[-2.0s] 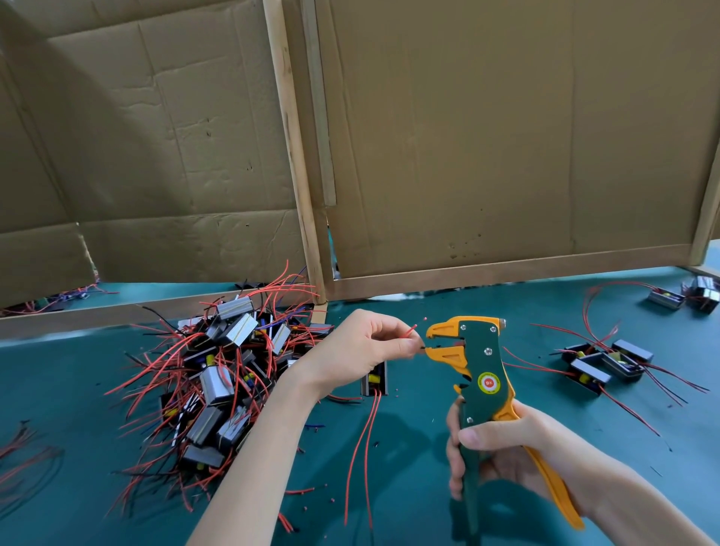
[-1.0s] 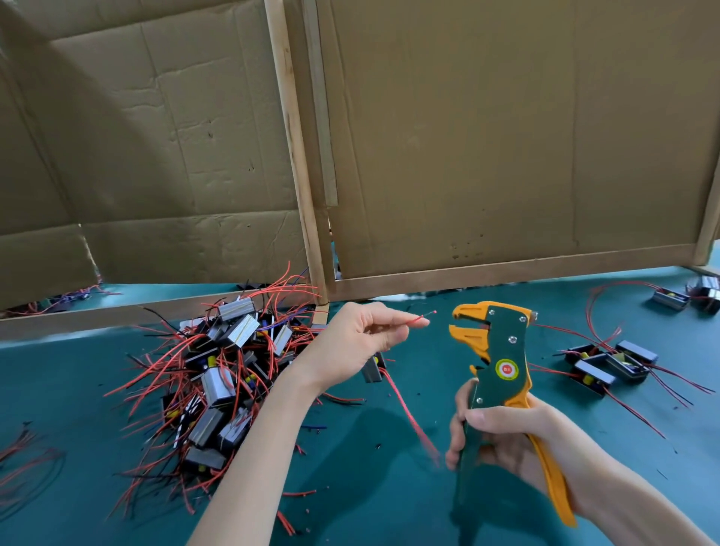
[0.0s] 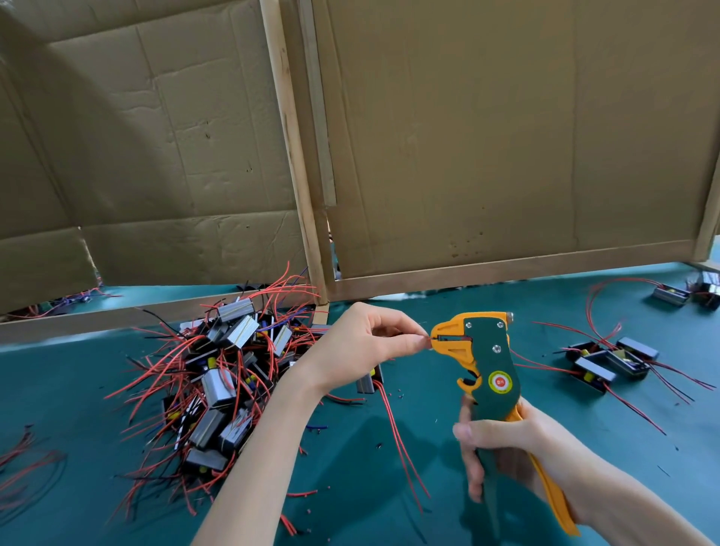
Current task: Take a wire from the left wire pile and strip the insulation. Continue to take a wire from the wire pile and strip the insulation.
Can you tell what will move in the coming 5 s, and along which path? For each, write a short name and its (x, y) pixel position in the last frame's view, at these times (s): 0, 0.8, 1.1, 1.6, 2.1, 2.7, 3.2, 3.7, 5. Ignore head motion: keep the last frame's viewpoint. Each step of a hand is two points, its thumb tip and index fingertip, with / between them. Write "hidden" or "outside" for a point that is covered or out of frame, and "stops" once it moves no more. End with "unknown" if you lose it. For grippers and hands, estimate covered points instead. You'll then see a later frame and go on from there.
green and yellow wire stripper: (497, 377) (498, 378) (491, 379) (498, 400) (501, 378) (503, 377) (508, 374) (520, 367) (499, 367)
small black module with red wires: (369, 379) hidden hidden (574, 340) stops
small black module with red wires: hidden (283, 441) (283, 441) (283, 441) hidden hidden (402, 369) (411, 407) (395, 379)
left hand: (430, 342)/(436, 346) (454, 253)/(464, 250) unknown
right hand: (451, 450)/(459, 440) (458, 421)/(451, 412) (462, 397)/(471, 405) (465, 414)/(452, 410) (468, 409)/(461, 404) (470, 408)/(463, 402) (475, 405)/(464, 399) (484, 393)/(475, 389) (462, 428)/(453, 416)

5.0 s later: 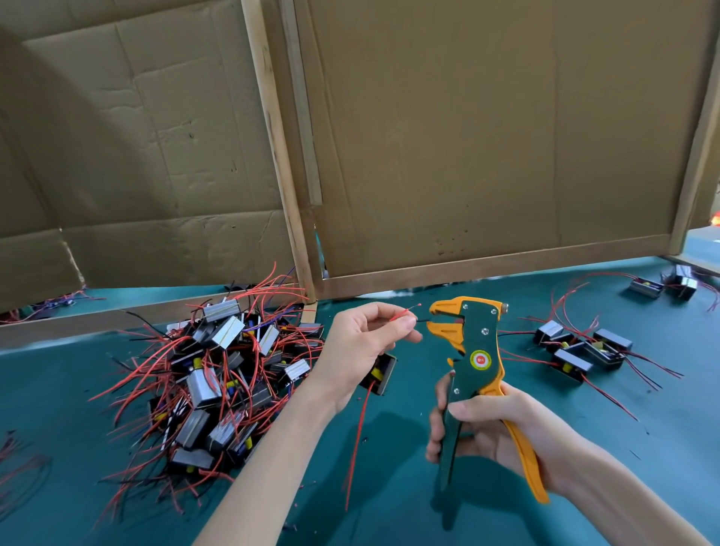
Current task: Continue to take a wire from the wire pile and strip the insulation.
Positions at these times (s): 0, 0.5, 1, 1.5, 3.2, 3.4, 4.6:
small black module with red wires: (378, 374) (376, 379) (385, 384) (374, 377) (575, 323) (568, 321) (568, 321)
small black module with purple and red wires: (297, 370) (297, 370) (297, 370) (297, 370) (297, 370) (297, 370) (355, 364)
left hand: (412, 316)/(415, 320) (415, 322)/(421, 330) (387, 309)/(395, 335) (397, 311)/(415, 343) (559, 324)/(573, 298) (414, 344)/(450, 330) (371, 314)/(373, 315)
right hand: (442, 419)/(435, 408) (436, 420)/(442, 418) (446, 396)/(446, 396) (439, 413)/(439, 407) unknown

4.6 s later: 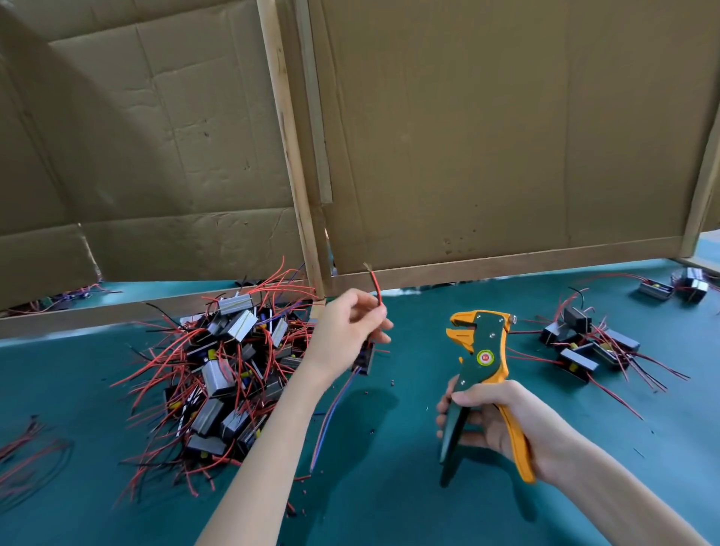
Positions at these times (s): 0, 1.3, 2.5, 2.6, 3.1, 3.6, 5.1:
green and yellow wire stripper: (484, 358) (475, 363) (476, 373) (480, 364) (502, 346) (488, 355) (472, 366)
small black module with purple and red wires: (364, 357) (360, 362) (354, 369) (357, 372) (353, 387) (371, 368) (352, 380)
left hand: (380, 310)/(381, 311) (411, 318)/(418, 321) (421, 333)/(417, 341) (415, 332)/(416, 334) (381, 301)/(395, 326) (398, 297)/(406, 310) (397, 326)/(400, 338)
right hand: (453, 409)/(444, 400) (447, 425)/(436, 413) (435, 434)/(447, 428) (433, 420)/(459, 426) (459, 393)/(455, 384) (447, 405)/(442, 400) (431, 425)/(425, 416)

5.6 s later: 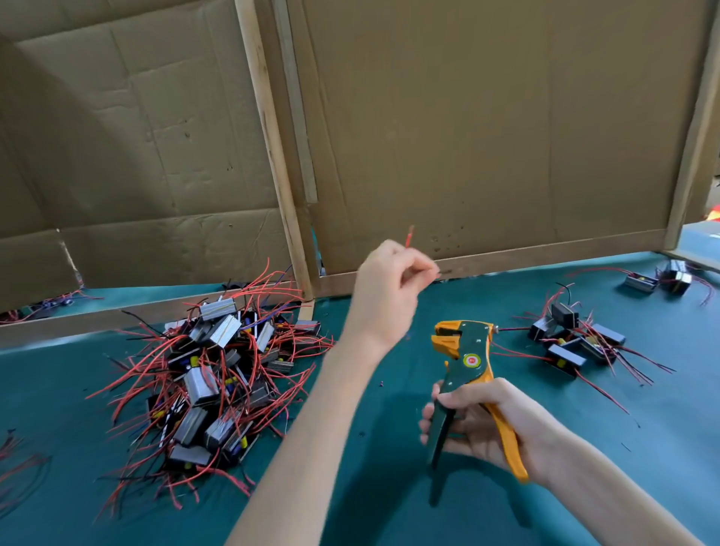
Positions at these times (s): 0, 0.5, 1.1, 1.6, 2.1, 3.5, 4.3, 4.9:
small black module with red and black wires: hidden hidden hidden hidden (361, 352) (364, 377) (354, 367) (348, 370)
left hand: (428, 273)/(433, 275) (504, 324)/(551, 327) (340, 342)/(343, 343) (325, 262)/(326, 267) (363, 295)/(372, 303) (380, 328)/(398, 316) (406, 326)/(409, 326) (401, 331)/(403, 335)
right hand: (437, 427)/(430, 405) outside (435, 417)/(430, 414) (434, 418)/(429, 415) (437, 411)/(431, 407) (436, 414)/(427, 408) (428, 431)/(423, 420) (422, 424)/(448, 432)

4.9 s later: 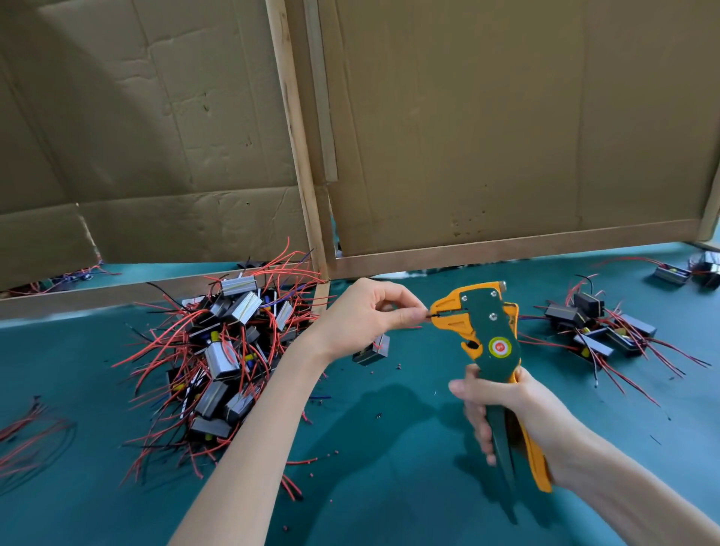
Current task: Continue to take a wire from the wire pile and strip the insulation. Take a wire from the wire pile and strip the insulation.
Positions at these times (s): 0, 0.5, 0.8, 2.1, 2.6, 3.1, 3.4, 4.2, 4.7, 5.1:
green and yellow wire stripper: (497, 346) (512, 336) (525, 331) (492, 347) (492, 351) (485, 363) (480, 354) (490, 346) (490, 349) (517, 343)
small black module with red and black wires: (371, 350) (389, 376) (387, 384) (376, 358) (376, 353) (366, 358) (362, 340) (537, 333) stops
small black module with short and long red wires: (238, 286) (238, 286) (238, 286) (238, 286) (238, 286) (238, 286) (238, 286) (238, 286) (314, 310) (382, 332)
left hand: (426, 313)/(429, 317) (395, 308)/(399, 320) (405, 335)/(418, 300) (414, 302)/(430, 309) (428, 314)/(435, 323) (416, 331)/(420, 341) (392, 311)/(397, 322) (408, 299)/(430, 291) (254, 272)/(245, 277) (393, 341)/(397, 320)
right hand: (449, 407)/(473, 416) (472, 372)/(462, 367) (486, 360)/(472, 358) (462, 408)/(452, 401) (462, 413)/(454, 410) (444, 418)/(473, 430) (444, 413)/(437, 404) (459, 374)/(449, 375) (458, 381)/(451, 381) (478, 369)/(468, 365)

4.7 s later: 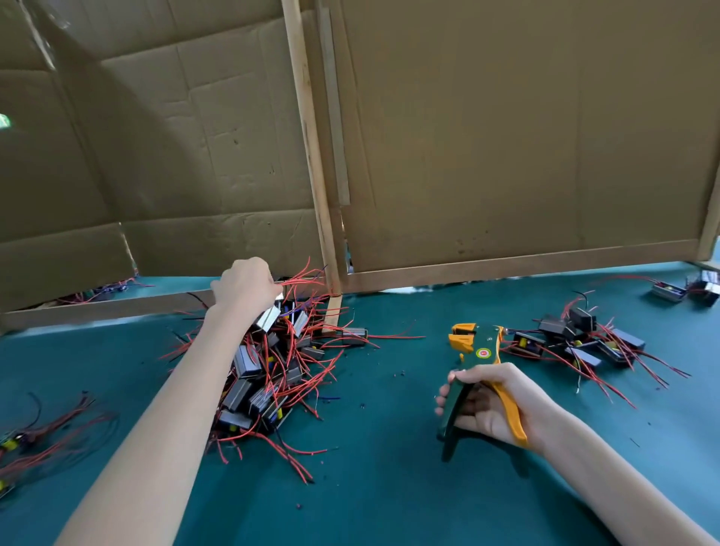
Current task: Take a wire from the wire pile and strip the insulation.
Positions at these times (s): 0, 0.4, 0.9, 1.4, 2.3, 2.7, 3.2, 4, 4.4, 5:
green and yellow wire stripper: (481, 356) (505, 351) (498, 348) (464, 364) (476, 355) (463, 366) (460, 371) (462, 379) (464, 367) (468, 363)
small black module with short and long red wires: (326, 318) (384, 338) (384, 378) (360, 374) (383, 316) (380, 334) (377, 342) (378, 350) (380, 349) (381, 323)
left hand: (275, 285)/(267, 290) (395, 347)/(399, 328) (381, 372)/(372, 362) (354, 356)/(362, 356) (402, 310)/(399, 313) (397, 331)/(396, 330) (401, 341)/(397, 336) (399, 354)/(398, 343) (395, 340)/(399, 338) (398, 319)/(404, 321)
right hand: (452, 384)/(447, 384) (470, 373)/(462, 370) (464, 377)/(456, 374) (441, 420)/(432, 416) (447, 402)/(436, 398) (433, 416)/(427, 414) (433, 424)/(425, 425) (428, 432)/(436, 431) (425, 415)/(448, 429) (441, 418)/(435, 416)

